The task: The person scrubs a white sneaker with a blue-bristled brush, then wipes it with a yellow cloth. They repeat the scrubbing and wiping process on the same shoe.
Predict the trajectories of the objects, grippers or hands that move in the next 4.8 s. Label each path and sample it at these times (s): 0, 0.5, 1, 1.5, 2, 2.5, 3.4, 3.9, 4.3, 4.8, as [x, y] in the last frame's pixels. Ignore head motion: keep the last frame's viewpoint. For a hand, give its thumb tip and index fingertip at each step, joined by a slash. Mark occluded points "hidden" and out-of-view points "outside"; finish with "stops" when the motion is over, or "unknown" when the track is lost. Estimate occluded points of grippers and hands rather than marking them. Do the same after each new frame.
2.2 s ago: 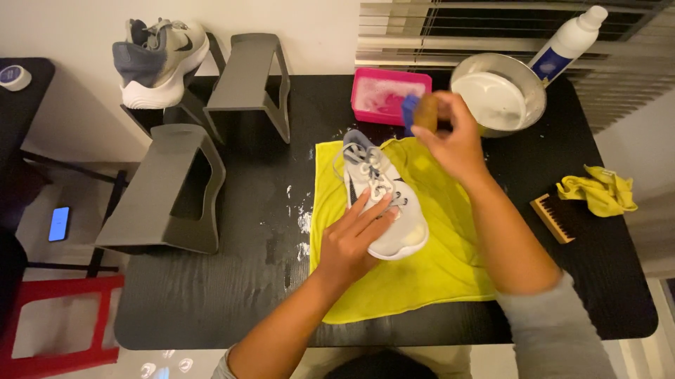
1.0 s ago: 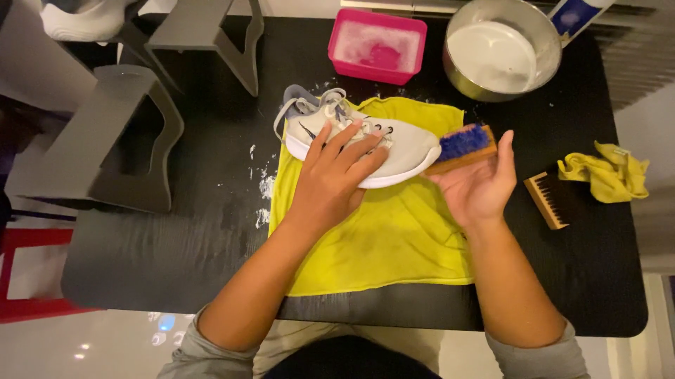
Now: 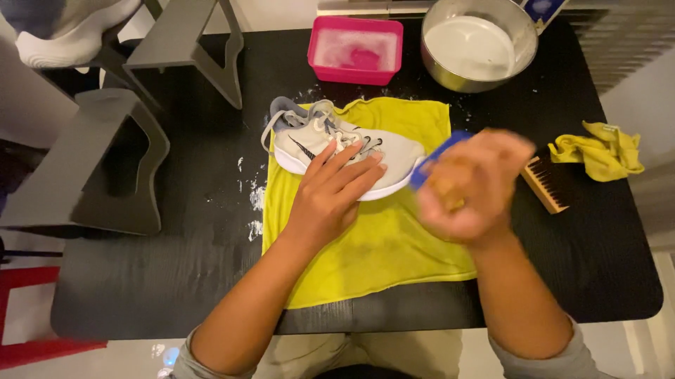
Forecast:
blue-bristled wooden brush: [448, 174] [454, 177] [442, 175] [468, 173] [436, 186] [468, 158] [454, 173] [475, 174] [439, 191] [456, 169]
left hand: [342, 178]/[380, 170] [336, 178]/[376, 169] [335, 185]/[378, 171] [330, 187]/[376, 171] [327, 187]/[375, 170] [333, 185]/[376, 175] [334, 186]/[378, 174] [336, 185]/[378, 172] [332, 194]/[379, 174] [334, 189]/[377, 172]
right hand: [433, 182]/[432, 174] [442, 193]/[448, 201] [422, 187]/[437, 164] [466, 179]/[454, 176] [401, 212]/[432, 177] [458, 160]/[456, 156] [437, 188]/[440, 196] [451, 190]/[458, 172] [395, 222]/[405, 207] [426, 179]/[438, 165]

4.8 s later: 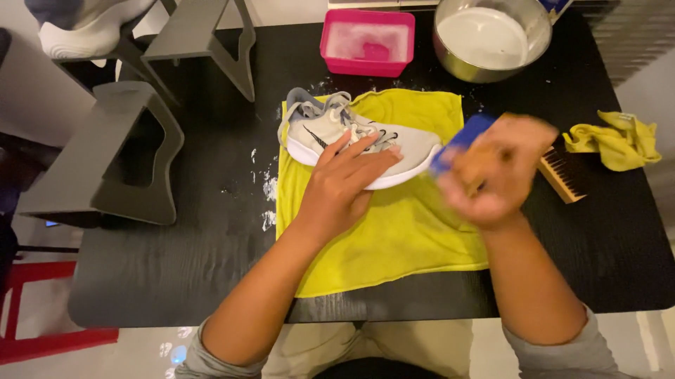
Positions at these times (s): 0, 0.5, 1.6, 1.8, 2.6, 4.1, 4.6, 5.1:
blue-bristled wooden brush: [475, 156] [497, 158] [484, 158] [483, 143] [491, 145] [457, 177] [487, 149] [469, 167]
left hand: [350, 178]/[395, 159] [358, 176]/[399, 164] [352, 171]/[392, 160] [354, 173]/[394, 159] [351, 173]/[395, 159] [385, 179]/[406, 164] [384, 177]/[403, 160] [362, 176]/[401, 159]
right hand: [444, 166]/[456, 151] [480, 173]/[479, 157] [486, 166]/[467, 160] [472, 154]/[474, 141] [476, 148]/[480, 137] [418, 195]/[428, 182] [454, 155]/[465, 141] [444, 179]/[431, 191]

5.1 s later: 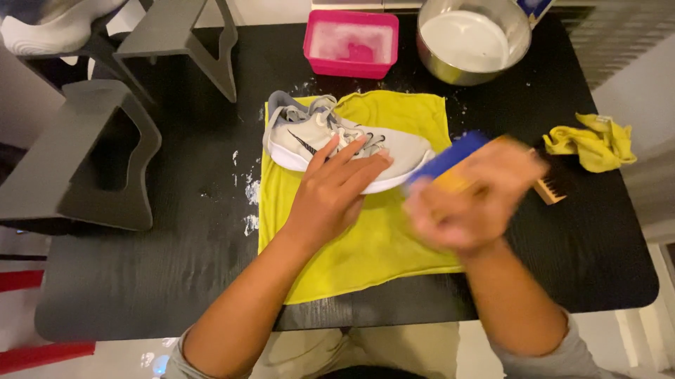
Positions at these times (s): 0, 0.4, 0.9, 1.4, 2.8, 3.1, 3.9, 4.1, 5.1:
white sneaker: [346, 145] [345, 146] [345, 143] [346, 144] [345, 144] [346, 145] [349, 147] [350, 147] [353, 159]
blue-bristled wooden brush: [454, 168] [445, 176] [448, 167] [478, 139] [474, 158] [484, 142] [452, 176] [489, 139] [490, 136]
left hand: [347, 179]/[386, 160] [347, 179]/[385, 161] [356, 173]/[383, 161] [351, 176]/[383, 162] [369, 179]/[384, 158] [368, 179]/[385, 162] [372, 183]/[391, 166] [350, 178]/[388, 165] [356, 192]/[377, 179]
right hand: [429, 181]/[416, 193] [402, 201]/[408, 214] [418, 175]/[455, 152] [459, 135]/[465, 128] [459, 200]/[462, 124] [461, 150]/[476, 116] [403, 214]/[434, 157] [455, 145]/[481, 113] [459, 147]/[482, 111]

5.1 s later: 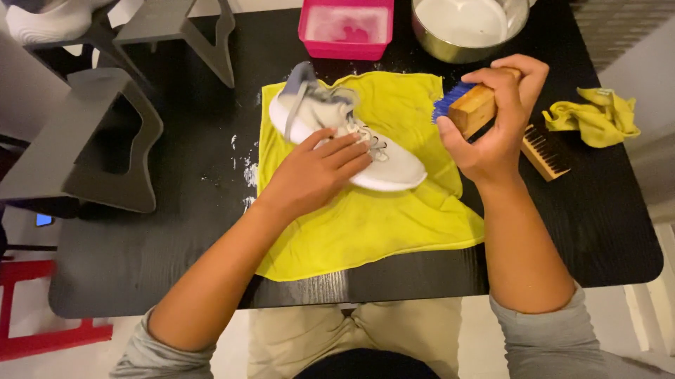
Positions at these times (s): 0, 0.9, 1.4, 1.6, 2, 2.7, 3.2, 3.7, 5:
white sneaker: [344, 138] [351, 106] stops
blue-bristled wooden brush: [472, 104] [459, 101] [429, 113] [453, 100] [464, 96] [464, 95] [459, 95] [454, 97] [451, 97]
left hand: [348, 171]/[368, 157] [392, 131]/[383, 111] [390, 135]/[384, 114] [391, 133]/[386, 112] [392, 130]/[385, 110] [391, 130]/[385, 109] [389, 130]/[384, 110] [391, 129]/[384, 109] [380, 134]/[382, 114]
right hand: [442, 116]/[464, 80] [434, 107]/[462, 86] [403, 122]/[426, 95] [428, 108]/[452, 86] [438, 102]/[463, 80] [442, 93]/[466, 71] [435, 99]/[458, 80] [444, 94]/[454, 88] [457, 86]/[466, 94]

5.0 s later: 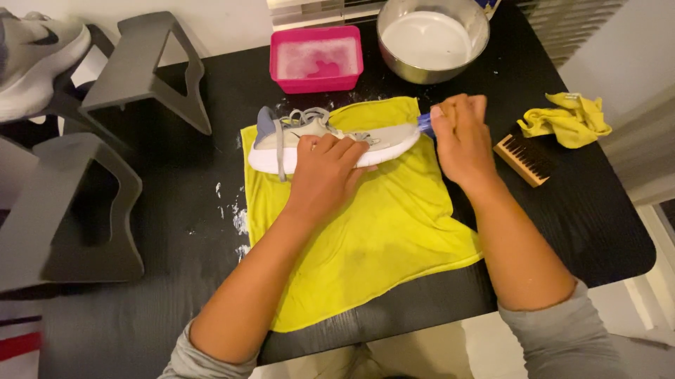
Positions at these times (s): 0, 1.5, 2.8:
blue-bristled wooden brush: [431, 122] [440, 123] [428, 137]
right hand: [435, 112]/[445, 117] [451, 111]/[436, 110] [411, 140]/[425, 122]

